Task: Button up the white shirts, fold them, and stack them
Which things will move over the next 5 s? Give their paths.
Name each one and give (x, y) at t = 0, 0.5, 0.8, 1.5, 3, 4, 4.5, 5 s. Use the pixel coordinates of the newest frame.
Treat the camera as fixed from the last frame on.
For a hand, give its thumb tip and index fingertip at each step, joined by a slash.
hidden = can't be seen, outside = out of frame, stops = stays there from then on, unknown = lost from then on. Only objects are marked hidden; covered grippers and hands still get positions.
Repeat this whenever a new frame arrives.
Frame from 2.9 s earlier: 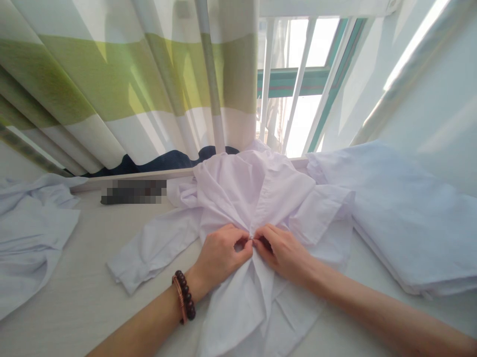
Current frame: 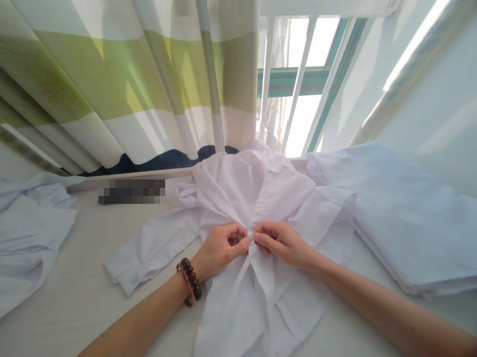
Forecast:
white button-up shirt: (252, 241) (253, 242) (253, 243) (253, 248) (244, 242) (251, 230) (252, 232) (254, 233)
left hand: (252, 239)/(248, 244) (248, 239)/(244, 249) (247, 242)/(245, 246) (245, 272)/(243, 233) (227, 219)/(215, 241) (248, 223)/(240, 217) (247, 213)/(236, 219) (239, 218)/(237, 220)
right hand: (255, 236)/(262, 249) (267, 240)/(276, 253) (300, 265)/(316, 270) (276, 262)/(287, 258) (246, 214)/(261, 229) (259, 208)/(268, 221) (265, 222)/(277, 229) (270, 213)/(277, 215)

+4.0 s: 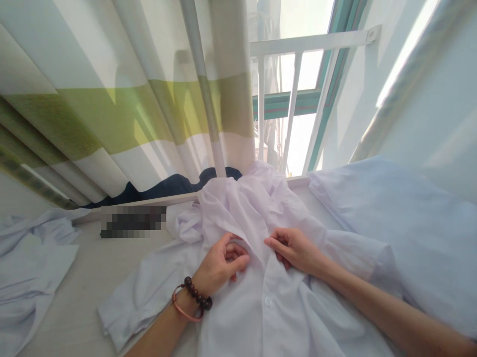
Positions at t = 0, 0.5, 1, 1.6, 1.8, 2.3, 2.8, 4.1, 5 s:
left hand: (253, 258)/(245, 249) (251, 244)/(241, 250) (244, 249)/(241, 250) (250, 254)/(246, 250) (250, 257)/(251, 252) (251, 254)/(252, 251) (253, 252)/(254, 251) (253, 250)/(254, 248) (253, 252)/(253, 252)
right hand: (264, 240)/(275, 252) (272, 255)/(285, 263) (276, 246)/(284, 248) (257, 261)/(262, 257) (260, 258)/(263, 258) (259, 261)/(262, 263) (259, 260)/(264, 265) (258, 249)/(259, 255) (260, 255)/(262, 261)

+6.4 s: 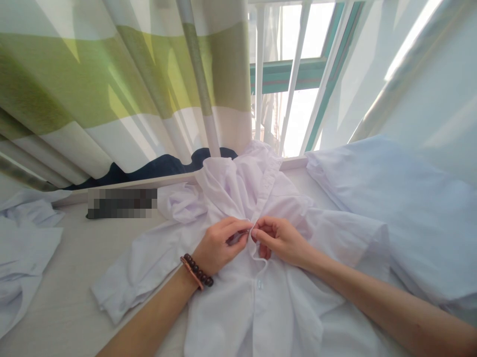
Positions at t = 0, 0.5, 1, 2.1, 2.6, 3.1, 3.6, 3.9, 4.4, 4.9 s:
left hand: (244, 234)/(253, 228) (242, 229)/(249, 229) (246, 230)/(247, 232) (246, 236)/(248, 237) stops

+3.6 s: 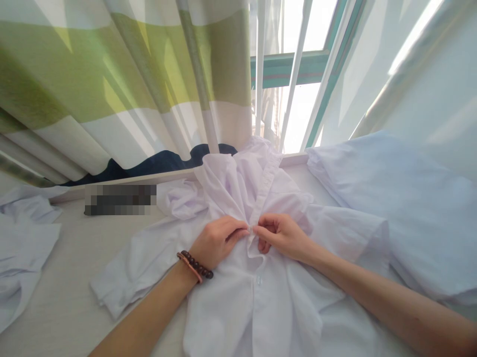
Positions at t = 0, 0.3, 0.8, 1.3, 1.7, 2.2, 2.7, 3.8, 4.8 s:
right hand: (252, 231)/(258, 239) (252, 230)/(255, 231) (254, 230)/(256, 232) (254, 230)/(255, 229) (259, 230)/(250, 230) (253, 233)/(249, 229) (252, 228)/(253, 231) (253, 232)/(253, 232) (254, 238)/(256, 241)

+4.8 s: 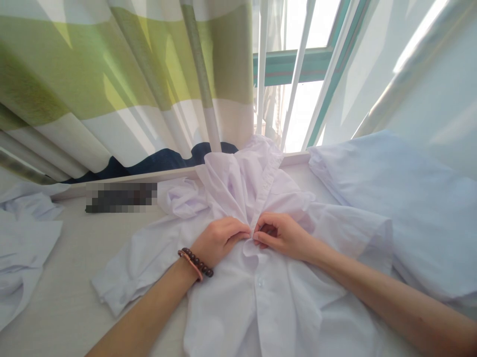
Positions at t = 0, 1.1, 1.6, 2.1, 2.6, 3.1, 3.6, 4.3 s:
left hand: (248, 234)/(251, 238) (243, 229)/(249, 229) (244, 229)/(249, 232) (245, 234)/(249, 238) (246, 236)/(248, 240) (247, 231)/(246, 235) (247, 237)/(252, 241) (228, 209)/(220, 205)
right hand: (255, 238)/(257, 240) (249, 230)/(251, 236) (251, 229)/(254, 235) (252, 234)/(254, 235) (252, 230)/(255, 235) (250, 235)/(254, 236) (252, 232)/(257, 237) (264, 237)/(262, 244)

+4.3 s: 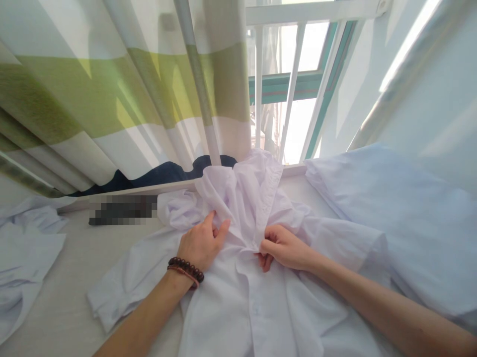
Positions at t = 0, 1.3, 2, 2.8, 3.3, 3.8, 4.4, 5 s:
left hand: (227, 221)/(219, 217) (235, 237)/(243, 220) (236, 237)/(236, 216) (217, 212)/(224, 212) (242, 231)/(237, 233) (247, 236)/(236, 231) (244, 227)/(240, 237) (244, 229)/(244, 237)
right hand: (262, 250)/(259, 257) (255, 216)/(257, 214) (245, 247)/(250, 240) (256, 242)/(253, 246) (253, 221)/(251, 237) (255, 245)/(262, 253) (248, 235)/(253, 237) (247, 235)/(250, 238)

